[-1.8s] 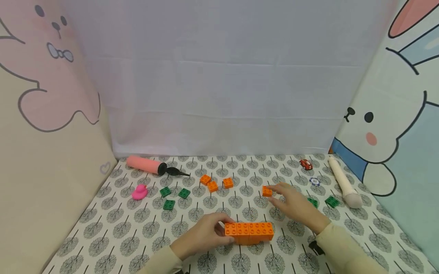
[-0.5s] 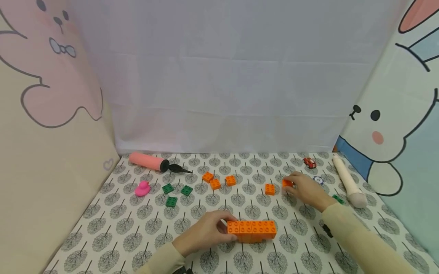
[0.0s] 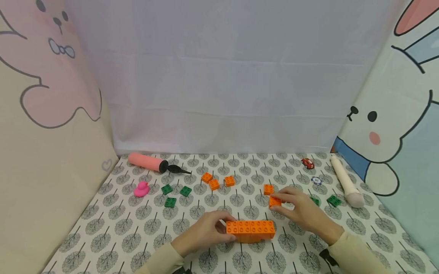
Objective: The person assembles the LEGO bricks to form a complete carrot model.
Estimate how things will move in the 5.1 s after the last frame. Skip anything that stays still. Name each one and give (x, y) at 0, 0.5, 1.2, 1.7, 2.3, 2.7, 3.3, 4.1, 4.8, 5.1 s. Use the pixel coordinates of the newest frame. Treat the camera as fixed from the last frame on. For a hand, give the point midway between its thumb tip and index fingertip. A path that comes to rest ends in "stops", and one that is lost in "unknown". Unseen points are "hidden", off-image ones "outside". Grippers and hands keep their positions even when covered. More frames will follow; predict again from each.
orange square brick: (275, 202) (263, 221) stops
orange square brick: (268, 190) (268, 190) (268, 190) (268, 190) (268, 190) (268, 190) (268, 190) (269, 188) (254, 209) (252, 221)
right hand: (270, 202) (258, 222) (257, 225) (258, 226) (257, 226) (258, 220) (268, 187) (267, 189) (252, 210) (249, 220)

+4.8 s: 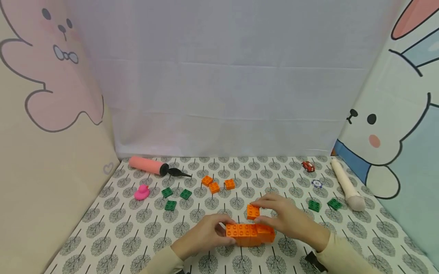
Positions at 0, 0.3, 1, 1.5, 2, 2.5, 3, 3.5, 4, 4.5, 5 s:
orange square brick: (253, 212) (251, 223) stops
left hand: (236, 235) (236, 235) (236, 234) (236, 234) (236, 235) (236, 235) (236, 235) (236, 236) (223, 202) (217, 187) (216, 189)
right hand: (252, 212) (248, 223) (248, 227) (248, 227) (249, 228) (249, 229) (248, 228) (259, 228) stops

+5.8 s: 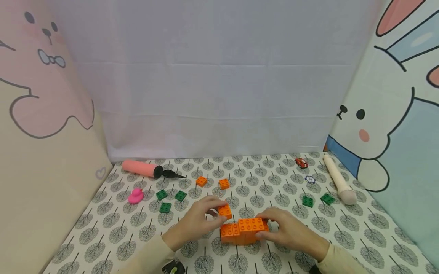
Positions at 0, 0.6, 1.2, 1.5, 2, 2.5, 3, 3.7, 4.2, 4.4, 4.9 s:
orange square brick: (224, 212) (231, 225) stops
orange square brick: (202, 181) (202, 181) (202, 181) (202, 181) (202, 181) (202, 181) (202, 181) (201, 180) (202, 178) (207, 171) (239, 205)
left hand: (227, 211) (233, 225) (235, 226) (235, 226) (235, 227) (235, 227) (221, 197) (204, 177) (205, 175) (210, 170) (241, 205)

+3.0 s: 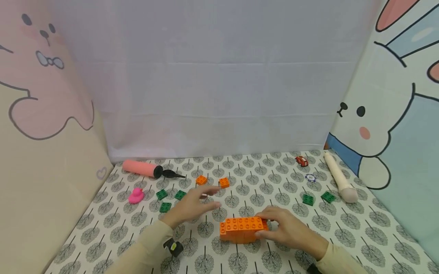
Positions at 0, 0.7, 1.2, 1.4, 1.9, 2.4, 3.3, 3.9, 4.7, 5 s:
orange square brick: (202, 180) (201, 180) (202, 177) (207, 171) (238, 204) (249, 220) stops
left hand: (220, 196) (204, 176) (205, 175) (210, 170) (240, 204) (253, 221) (253, 222) (253, 222) (238, 193) (222, 177)

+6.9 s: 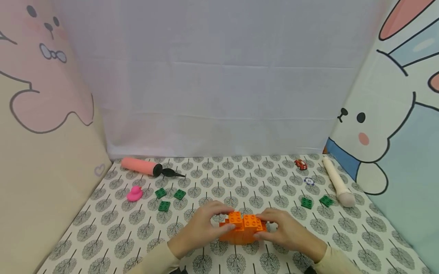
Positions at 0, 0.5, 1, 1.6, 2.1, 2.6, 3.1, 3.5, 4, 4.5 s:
green square brick: (164, 206) (164, 206) (164, 206) (164, 206) (164, 206) (164, 206) (165, 207) (170, 205) (202, 215) (228, 219)
left hand: (235, 219) (237, 222) (237, 222) (237, 222) (214, 212) (165, 205) (163, 207) (170, 206) (202, 215) (228, 221)

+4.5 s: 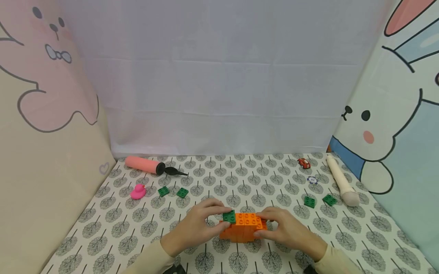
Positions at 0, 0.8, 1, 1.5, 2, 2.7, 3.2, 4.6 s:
green square brick: (182, 193) (182, 193) (182, 193) (182, 193) (182, 193) (182, 193) (182, 192) (242, 215)
left hand: (229, 219) (232, 220) (231, 220) (231, 219) (220, 206) (186, 193) (184, 193) (246, 215)

